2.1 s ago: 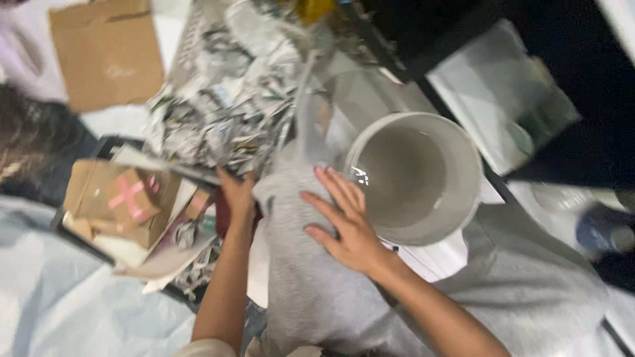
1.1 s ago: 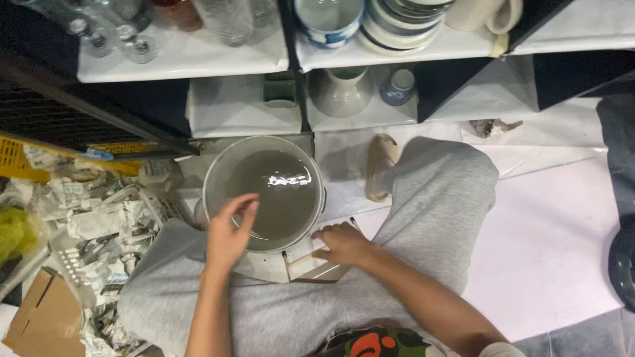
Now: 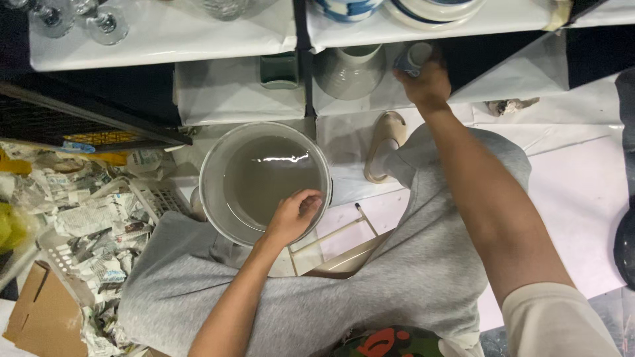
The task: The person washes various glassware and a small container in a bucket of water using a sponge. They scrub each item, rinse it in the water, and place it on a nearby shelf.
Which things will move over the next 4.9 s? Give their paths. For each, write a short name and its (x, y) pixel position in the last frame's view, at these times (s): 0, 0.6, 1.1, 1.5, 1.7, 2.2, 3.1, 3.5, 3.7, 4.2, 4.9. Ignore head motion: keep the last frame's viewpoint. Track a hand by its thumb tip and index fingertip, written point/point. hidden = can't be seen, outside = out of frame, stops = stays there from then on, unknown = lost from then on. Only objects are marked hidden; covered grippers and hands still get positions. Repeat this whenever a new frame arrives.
small blue ceramic cup with white markings: (414, 60) (413, 73) (286, 185) (269, 192) (276, 203) (283, 215) (274, 211) (284, 218) (289, 217) (278, 217) (284, 226)
left hand: (318, 203)/(320, 194) (310, 203)/(311, 193) (256, 200)/(258, 193) (253, 198)/(260, 195) (264, 209)/(271, 203) (274, 209)/(273, 206) (267, 204)/(280, 210) (268, 203)/(282, 202) (277, 203)/(278, 205) (260, 200)/(278, 207) (259, 209)/(273, 216)
right hand: (395, 75)/(425, 61) (405, 77)/(434, 58) (289, 196)/(287, 168) (266, 207)/(271, 183) (274, 216)/(270, 188) (276, 225)/(279, 214) (286, 229)/(276, 225) (273, 200)/(289, 207) (277, 194)/(284, 205) (265, 201)/(270, 211) (269, 218)/(270, 223)

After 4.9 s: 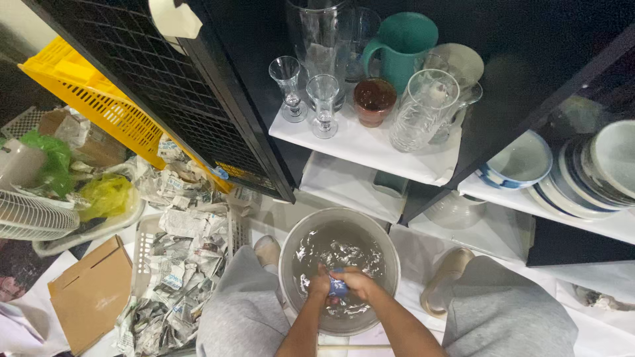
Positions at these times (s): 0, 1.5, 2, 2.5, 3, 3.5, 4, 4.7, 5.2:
left hand: (322, 259)/(329, 270) (323, 255)/(330, 264) (334, 264)/(333, 261) (322, 269)/(324, 270) (338, 268)/(348, 268) (325, 260)/(333, 270) (336, 266)/(342, 273) (334, 264)/(344, 270) (352, 287)/(332, 266)
right hand: (329, 272)/(327, 276) (337, 256)/(334, 267) (344, 254)/(337, 260) (324, 271)/(337, 269) (334, 261)/(348, 258) (332, 263)/(331, 282) (344, 261)/(344, 270) (337, 263)/(334, 273) (338, 264)/(335, 264)

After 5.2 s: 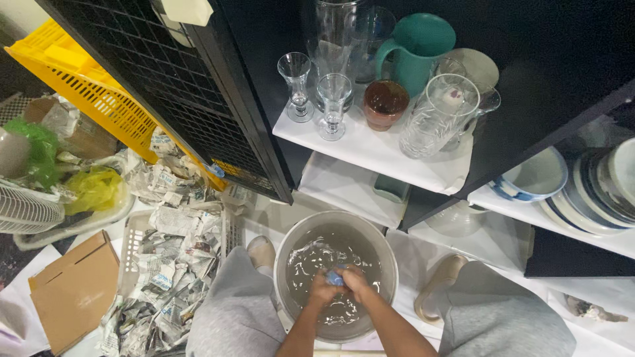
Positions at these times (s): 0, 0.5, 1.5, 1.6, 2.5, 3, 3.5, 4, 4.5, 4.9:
small blue ceramic cup with white markings: (334, 279) (327, 264) (335, 241) (335, 243) (337, 244) (335, 276) (344, 246) (340, 269) (346, 179) (339, 168)
left hand: (349, 290)/(329, 268) (333, 278)/(315, 247) (349, 264)/(336, 223) (349, 266)/(335, 225) (351, 265)/(328, 232) (345, 287)/(328, 260) (355, 268)/(337, 230) (348, 282)/(336, 253) (332, 261)/(324, 231) (330, 265)/(324, 238)
right hand: (336, 267)/(333, 266) (326, 268)/(327, 262) (358, 237)/(341, 237) (361, 238)/(343, 236) (341, 258)/(354, 229) (334, 267)/(336, 279) (330, 279)/(356, 221) (329, 275)/(334, 261) (332, 183)/(347, 173) (324, 152)/(339, 136)

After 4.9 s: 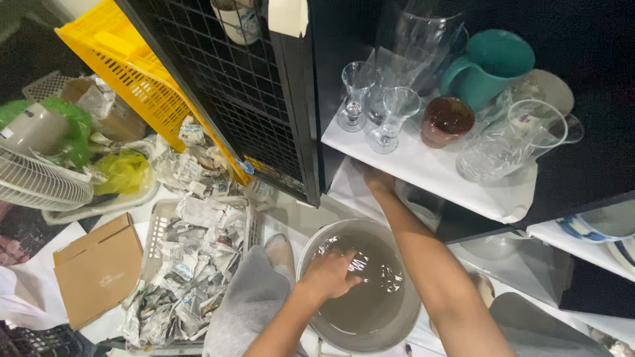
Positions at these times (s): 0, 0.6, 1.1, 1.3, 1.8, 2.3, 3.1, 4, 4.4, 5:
small blue ceramic cup with white markings: (372, 180) (359, 164) stops
pale green rectangular ceramic container: (425, 209) (421, 206) (422, 211) (395, 232) (354, 270) (356, 279) (359, 294) (363, 292) (358, 291) (368, 290)
left hand: (359, 280)/(352, 250) (359, 291)/(354, 264) (358, 279)/(350, 251) (341, 226)/(340, 222) (344, 262)/(336, 239) (349, 269)/(338, 253) (343, 305)/(333, 295) (361, 293)/(358, 295) (352, 302)/(355, 286) (352, 287)/(358, 280)
right hand: (355, 159)/(371, 144) (414, 194)/(394, 196) (407, 213)/(397, 218) (390, 249)/(375, 262) (360, 274)/(356, 279) (358, 283)/(364, 271) (364, 283)/(363, 264) (358, 273)/(367, 287) (354, 281)/(351, 279) (375, 279)/(376, 278)

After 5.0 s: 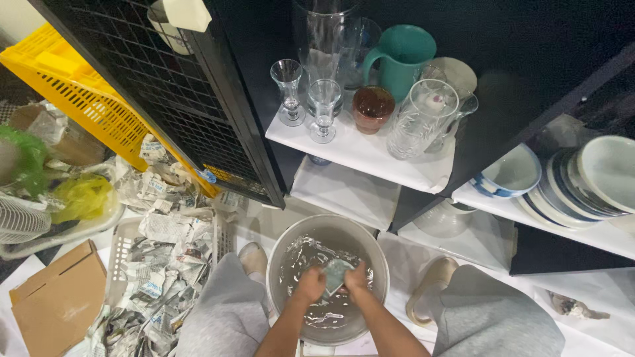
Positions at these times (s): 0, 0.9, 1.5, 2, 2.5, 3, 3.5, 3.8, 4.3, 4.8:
pale green rectangular ceramic container: (336, 275) (330, 289) (336, 307) (335, 297) (327, 289) (323, 281) (329, 280) (337, 280) (332, 282) (329, 291)
left hand: (326, 277)/(331, 269) (317, 298)/(319, 285) (323, 316)/(336, 297) (337, 312)/(328, 297) (326, 280)/(319, 276) (322, 271)/(321, 274) (327, 270)/(327, 270) (325, 270)/(326, 280) (340, 289)/(340, 287) (333, 291)/(328, 285)
right hand: (347, 267)/(349, 267) (339, 297)/(344, 289) (351, 311)/(338, 303) (341, 310)/(338, 295) (328, 283)/(334, 285) (327, 282)/(330, 279) (321, 293)/(333, 285) (330, 279)/(332, 275) (337, 283)/(341, 285) (335, 270)/(352, 263)

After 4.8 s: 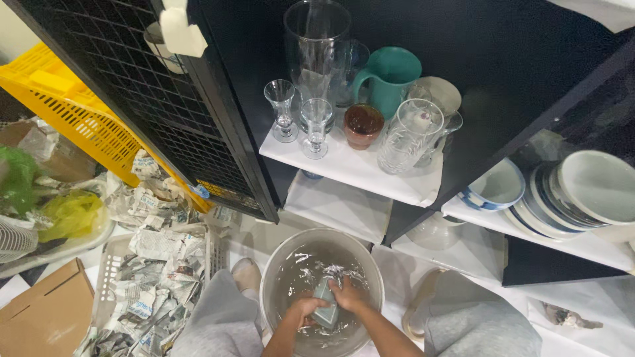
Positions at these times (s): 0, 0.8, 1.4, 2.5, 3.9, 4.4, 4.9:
pale green rectangular ceramic container: (324, 302) (323, 300) (326, 282) (329, 259) (328, 273) (331, 254) (333, 269)
left hand: (327, 302)/(323, 296) (322, 315)/(314, 300) (319, 291)/(313, 279) (320, 278)/(310, 264) (328, 281)/(318, 267) (305, 257)/(297, 239) (311, 290)/(301, 265)
right hand: (330, 280)/(347, 273) (333, 305)/(331, 285) (334, 288)/(336, 270) (333, 268)/(335, 243) (330, 279)/(330, 264) (334, 268)/(344, 261) (332, 274)/(336, 263)

